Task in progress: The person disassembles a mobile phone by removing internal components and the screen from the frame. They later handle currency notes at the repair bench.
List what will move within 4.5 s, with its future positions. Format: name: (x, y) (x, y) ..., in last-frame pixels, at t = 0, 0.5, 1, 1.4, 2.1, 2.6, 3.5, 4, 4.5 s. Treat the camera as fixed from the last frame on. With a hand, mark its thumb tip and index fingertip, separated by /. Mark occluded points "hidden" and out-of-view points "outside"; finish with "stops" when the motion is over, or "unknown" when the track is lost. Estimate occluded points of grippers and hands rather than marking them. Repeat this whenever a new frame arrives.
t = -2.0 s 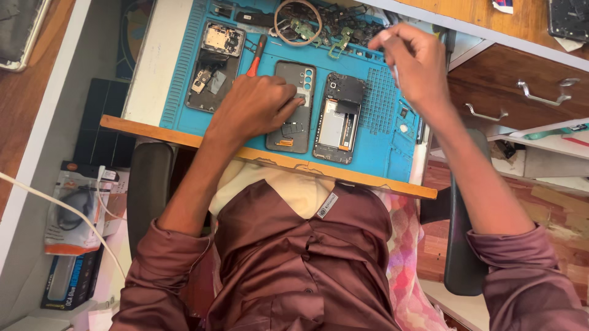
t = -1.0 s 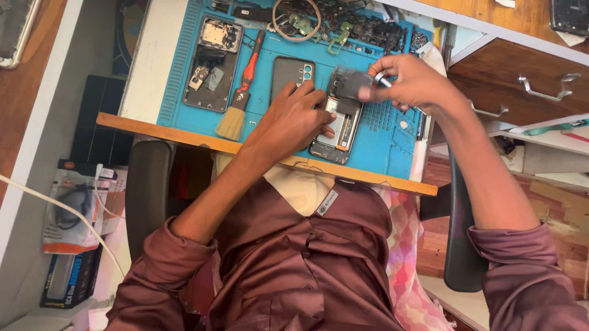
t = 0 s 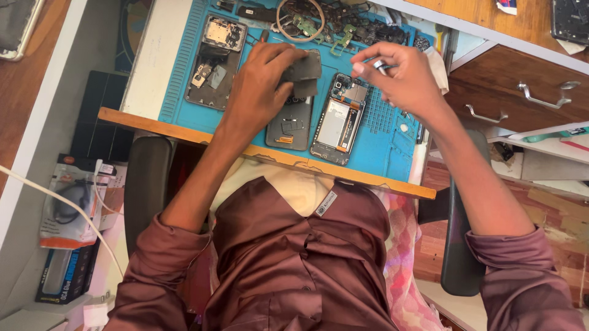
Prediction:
silver-blue precision screwdriver: (383, 70) (384, 72) (384, 77) (384, 77) (385, 76) (381, 80) (391, 103) (373, 106) (363, 110)
opened phone with exposed battery: (340, 119) (340, 119) (340, 119) (340, 119) (340, 119) (339, 114) (343, 97) stops
left hand: (287, 86)/(302, 52) (281, 79)/(293, 75) (293, 82)/(298, 73) (298, 89)/(299, 81) (299, 89)/(298, 81) (316, 158)/(323, 137) (327, 140)/(331, 111) stops
right hand: (356, 68)/(355, 65) (357, 72)/(362, 68) (355, 93)/(362, 74) (355, 87)/(363, 75) (355, 86)/(363, 74) (357, 116)/(360, 73) (384, 113)/(390, 88) (356, 111)/(381, 74) (342, 116)/(362, 84)

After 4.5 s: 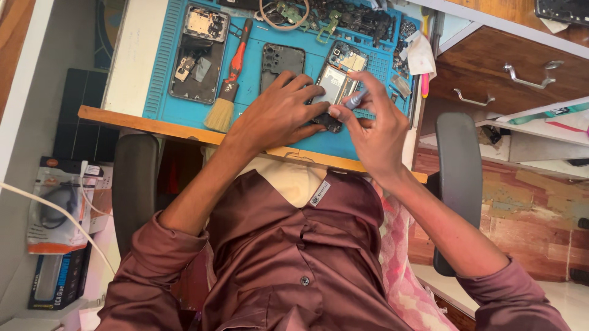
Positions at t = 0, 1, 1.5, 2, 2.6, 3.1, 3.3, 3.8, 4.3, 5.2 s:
left hand: (321, 131)/(324, 106) (321, 131)/(322, 107) (319, 131)/(324, 105) (319, 133)/(322, 108) (323, 132)/(326, 110) (311, 110)/(297, 98) (293, 100)/(281, 90) (290, 102)/(270, 97) (319, 135)/(327, 112) (314, 129)/(324, 113)
right hand: (333, 107)/(353, 73) (355, 107)/(338, 86) (375, 102)/(344, 76) (353, 111)/(351, 82) (345, 113)/(348, 73) (363, 102)/(387, 56) (361, 107)/(368, 65) (339, 115)/(350, 81) (377, 118)/(351, 100) (375, 110)/(351, 84)

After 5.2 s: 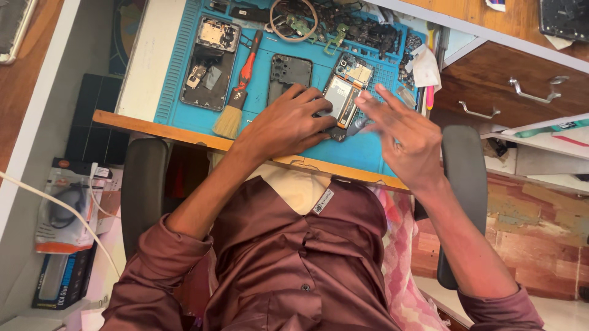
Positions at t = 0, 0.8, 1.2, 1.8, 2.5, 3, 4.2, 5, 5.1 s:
silver-blue precision screwdriver: (360, 120) (361, 117) (369, 113) (351, 116) (341, 121) (344, 119) (356, 109) (335, 116) (334, 116)
left hand: (322, 137)/(332, 122) (324, 138)/(332, 126) (330, 135)/(331, 125) (297, 112)/(288, 101) (316, 135)/(311, 123) (320, 132)/(316, 126) (311, 120)/(305, 111) (307, 124)/(302, 112) (309, 132)/(310, 119)
right hand: (383, 120)/(359, 95) (357, 130)/(358, 93) (366, 121)/(389, 80) (351, 125)/(359, 84) (345, 130)/(333, 106) (372, 120)/(343, 98) (353, 119)/(376, 77) (329, 128)/(335, 101) (330, 128)/(334, 101)

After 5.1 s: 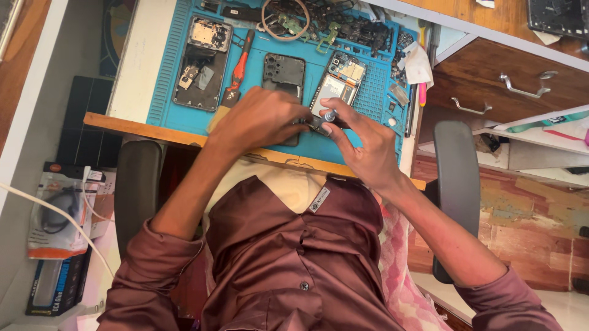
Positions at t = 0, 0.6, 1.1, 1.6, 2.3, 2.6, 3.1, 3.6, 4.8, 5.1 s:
silver-blue precision screwdriver: (329, 116) (328, 118) (330, 116) (329, 115) (341, 108) (337, 111) (341, 111) (333, 117) stops
right hand: (324, 127)/(329, 100) (325, 129)/(328, 102) (326, 125)/(329, 97) (339, 129)/(318, 113) (339, 113)/(351, 77) (329, 121)/(340, 85) (332, 119)/(345, 84) (325, 125)/(336, 98) (337, 126)/(336, 97) (338, 126)/(339, 97)

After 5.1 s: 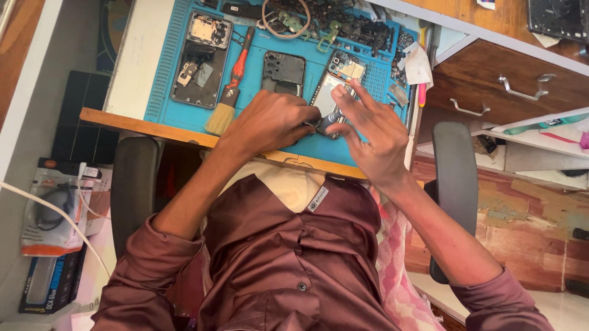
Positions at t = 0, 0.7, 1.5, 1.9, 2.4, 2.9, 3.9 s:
silver-blue precision screwdriver: (330, 119) (332, 113) (341, 102) (339, 103) (335, 100) (331, 105) (333, 108)
left hand: (310, 132)/(310, 120) (310, 134)/(309, 125) (293, 116)/(280, 107) (293, 111)/(277, 105) (312, 133)/(309, 117) stops
right hand: (336, 125)/(338, 96) (329, 122)/(336, 86) (337, 112)/(349, 74) (336, 114)/(347, 75) (333, 111)/(337, 79) (320, 112)/(326, 89) (363, 103)/(337, 84)

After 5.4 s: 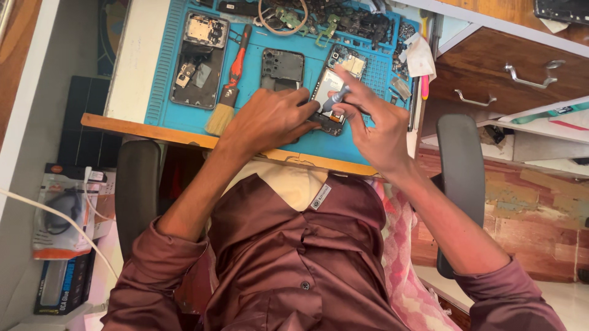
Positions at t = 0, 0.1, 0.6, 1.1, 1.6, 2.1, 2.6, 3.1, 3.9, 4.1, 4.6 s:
silver-blue precision screwdriver: (338, 96) (339, 95) (348, 91) (384, 68) (370, 77) (379, 65) (370, 56) (369, 66) (345, 77) (344, 78) (338, 83)
left hand: (317, 129)/(307, 112) (320, 123)/(307, 115) (318, 120)/(316, 113) (310, 118)/(316, 107) (319, 110)/(312, 103) (282, 104)/(267, 103) (285, 109)/(274, 101) (310, 126)/(305, 103) (309, 128)/(310, 103) (311, 128)/(308, 107) (310, 127)/(309, 107)
right hand: (339, 103)/(342, 65) (341, 101)/(354, 61) (352, 93)/(365, 52) (386, 70)/(417, 36) (372, 79)/(398, 40) (374, 72)/(406, 31) (365, 64)/(393, 23) (362, 71)/(390, 33) (344, 82)/(357, 40) (343, 83)/(352, 39) (340, 86)/(343, 49)

